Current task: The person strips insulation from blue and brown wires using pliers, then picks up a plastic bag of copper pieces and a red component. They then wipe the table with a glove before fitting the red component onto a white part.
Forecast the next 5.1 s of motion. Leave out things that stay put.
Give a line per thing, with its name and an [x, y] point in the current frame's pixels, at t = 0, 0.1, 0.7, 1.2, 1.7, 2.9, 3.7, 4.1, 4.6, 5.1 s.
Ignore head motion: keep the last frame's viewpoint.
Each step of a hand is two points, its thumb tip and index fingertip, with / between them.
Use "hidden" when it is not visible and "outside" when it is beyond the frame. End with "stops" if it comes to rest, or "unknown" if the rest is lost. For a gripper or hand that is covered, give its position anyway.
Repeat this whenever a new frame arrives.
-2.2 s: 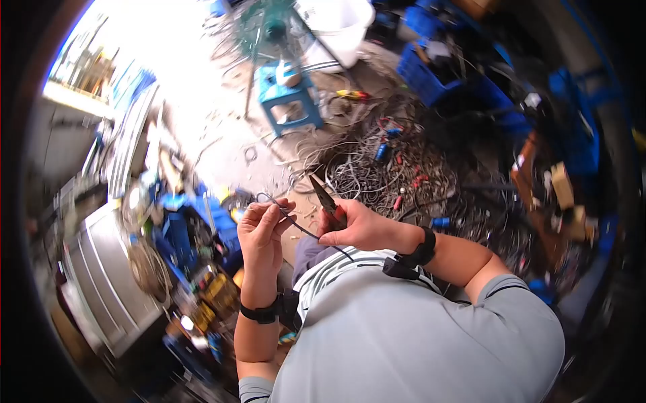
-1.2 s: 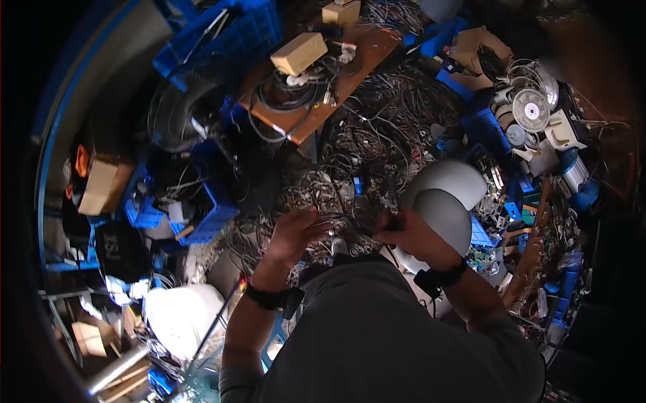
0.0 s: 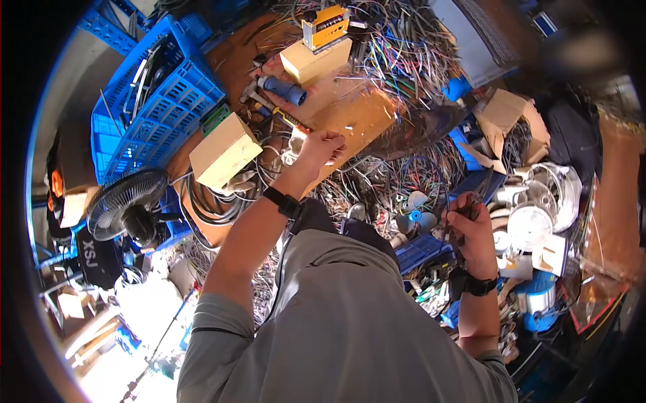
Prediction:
red-handled needle-nose pliers: [471, 207] [476, 178] [426, 80] [387, 88] [385, 91] [375, 84] [370, 62] [343, 84] [349, 79] [361, 72]
blue insulated wire: [448, 214] [452, 188] [408, 87] [372, 98] [353, 108] [352, 93] [341, 104] [341, 107] [347, 101] [331, 107]
left hand: [343, 138]/[342, 141] [345, 129]/[345, 133] [343, 102]/[338, 105] [392, 116]/[387, 116] [358, 107]/[361, 109] [370, 109]/[365, 111] [353, 100]/[356, 104] [361, 107]/[358, 109] [345, 102]/[348, 104] [323, 110]/[330, 108]
right hand: [450, 217]/[461, 207] [456, 189]/[465, 179] [414, 91]/[419, 84] [381, 105]/[388, 100] [385, 103]/[378, 101] [380, 100]/[380, 94] [367, 86]/[368, 75] [345, 102]/[345, 93] [348, 98]/[349, 91] [362, 91]/[365, 84]

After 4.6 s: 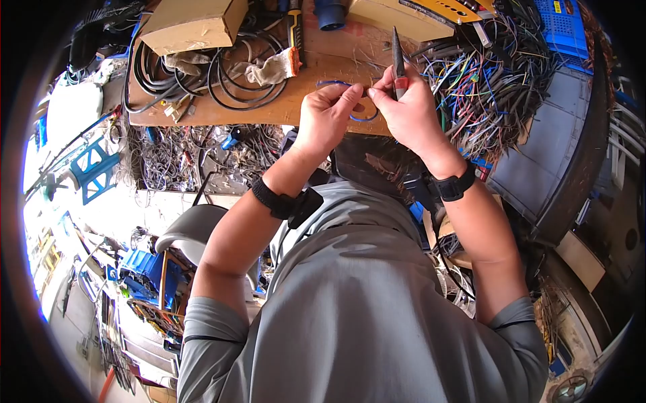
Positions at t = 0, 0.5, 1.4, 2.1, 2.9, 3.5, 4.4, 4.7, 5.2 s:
red-handled needle-nose pliers: [400, 73] [422, 78] [403, 72] [415, 78] [403, 71] [394, 63] [383, 64] [380, 64] [394, 59]
blue insulated wire: [365, 91] [340, 79] [363, 84] [351, 83] [351, 83] [353, 79] [347, 70] stops
left hand: [361, 91]/[363, 93] [326, 73]/[338, 78] [358, 82]/[362, 86] [344, 78]/[348, 86] [353, 83]/[353, 90] [350, 78]/[354, 84] [351, 75]/[352, 79] [351, 75]/[352, 81] [344, 69]/[344, 80]
right hand: [371, 90]/[381, 85] [396, 94]/[408, 92] [375, 87]/[383, 82] [376, 98]/[390, 86] [374, 87]/[382, 83] [366, 85]/[377, 78] [365, 93]/[377, 82] [369, 86]/[376, 78] [376, 86]/[382, 79]

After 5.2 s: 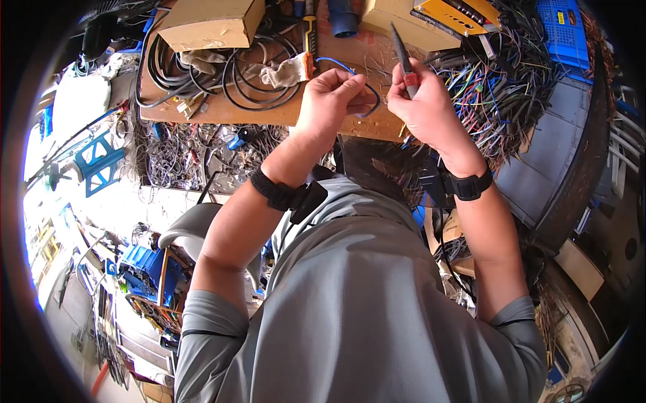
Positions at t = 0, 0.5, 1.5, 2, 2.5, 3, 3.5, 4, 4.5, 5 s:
red-handled needle-nose pliers: [407, 69] [436, 79] [425, 77] [460, 77] [477, 87] [503, 100] [520, 105] [454, 88] [426, 77] [425, 96]
blue insulated wire: [358, 77] [356, 77] [370, 85] [348, 83] [318, 77] [315, 75] [320, 69] [300, 90] [310, 93] [326, 90]
left hand: [360, 76]/[360, 86] [350, 71]/[352, 79] [374, 86]/[378, 92] [338, 78]/[344, 84] [277, 78]/[285, 83] [255, 80]/[264, 82] [256, 80]/[264, 81] [263, 87]/[274, 90] [297, 85]/[306, 89] [311, 82]/[321, 85]
right hand: [389, 93]/[395, 87] [406, 105]/[417, 91] [388, 90]/[402, 85] [422, 79]/[433, 81] [449, 80]/[459, 83] [479, 90]/[490, 91] [496, 91]/[506, 93] [424, 91]/[436, 92] [407, 85]/[415, 90] [399, 108]/[413, 104]

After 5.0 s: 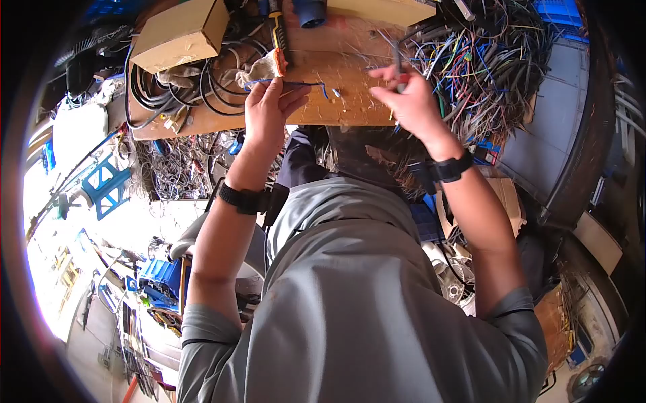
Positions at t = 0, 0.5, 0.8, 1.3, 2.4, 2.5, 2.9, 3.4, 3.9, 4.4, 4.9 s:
red-handled needle-nose pliers: [400, 71] [349, 61] [364, 80] [354, 85] [356, 87] [354, 88] [397, 75] [352, 63] [348, 68] [368, 57] [399, 60]
blue insulated wire: [293, 84] [299, 76] [292, 70] [301, 66] [294, 67] [295, 68] [288, 71] [306, 65] [308, 65] [321, 68] [300, 61]
left hand: [275, 79]/[288, 79] [294, 74]/[301, 76] [291, 70]/[298, 70] [307, 66]/[314, 66] [297, 66]/[303, 72] [300, 67]/[307, 74] [282, 67]/[293, 73] [299, 62]/[307, 70] [300, 57]/[308, 67] [317, 62]/[320, 72] [285, 54]/[294, 56]
right hand: [373, 89]/[388, 82] [318, 89]/[340, 74] [367, 101]/[368, 83] [371, 103]/[372, 88] [374, 109]/[372, 88] [373, 109]/[372, 94] [397, 97]/[398, 89] [342, 80]/[349, 68] [338, 81]/[345, 70] [341, 70]/[350, 66] [381, 74]/[391, 73]

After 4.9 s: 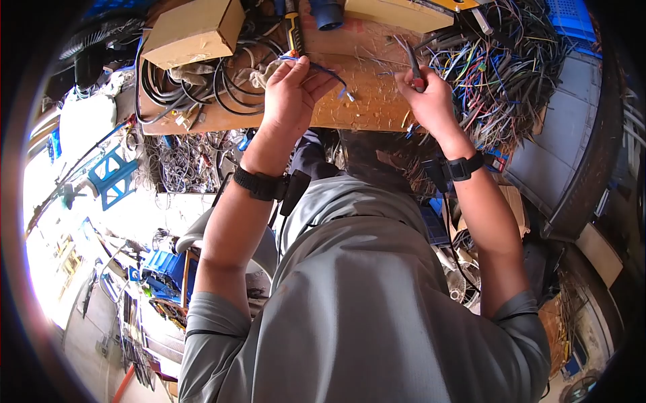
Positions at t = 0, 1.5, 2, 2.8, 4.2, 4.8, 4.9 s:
red-handled needle-nose pliers: [416, 71] [381, 55] [403, 68] [421, 67] [435, 60] [401, 63] [390, 61]
blue insulated wire: [319, 68] [345, 64] [332, 62] [332, 58] [336, 56] [340, 55] [342, 56]
left hand: [303, 60]/[313, 62] [345, 69]/[349, 70] [324, 57]/[330, 61] [321, 50]/[332, 54] [315, 50]/[326, 55] [326, 47]/[335, 54] [327, 47]/[337, 54]
right hand: [398, 84]/[408, 83] [359, 67]/[370, 63] [383, 83]/[393, 78] [396, 77]/[409, 76] [406, 67]/[419, 67] [386, 78]/[394, 66] [379, 79]/[386, 65]

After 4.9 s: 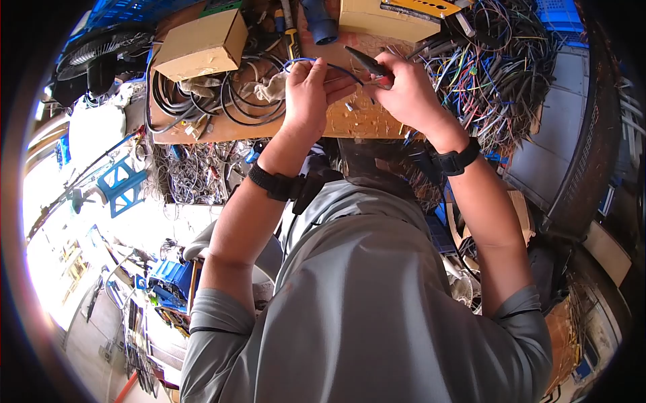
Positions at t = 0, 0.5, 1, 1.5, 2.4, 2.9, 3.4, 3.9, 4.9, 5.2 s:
red-handled needle-nose pliers: [376, 69] [378, 69] [414, 77] [419, 79] [410, 69] [400, 84] [370, 94] [376, 89] [368, 70] [388, 76]
blue insulated wire: [333, 66] [336, 72] [318, 64] [312, 65] [300, 66] [276, 88] [308, 89] [323, 91] [328, 84] [324, 81]
left hand: [320, 59]/[329, 65] [333, 67]/[335, 74] [311, 57]/[314, 65] unknown
right hand: [367, 86]/[373, 72] [367, 85]/[374, 77] [391, 90]/[404, 87] [400, 91]/[411, 89] [391, 87]/[403, 83] [393, 98]/[405, 98] [341, 117]/[356, 109] [348, 106]/[362, 103] [344, 88]/[357, 84] [364, 93]/[375, 92]

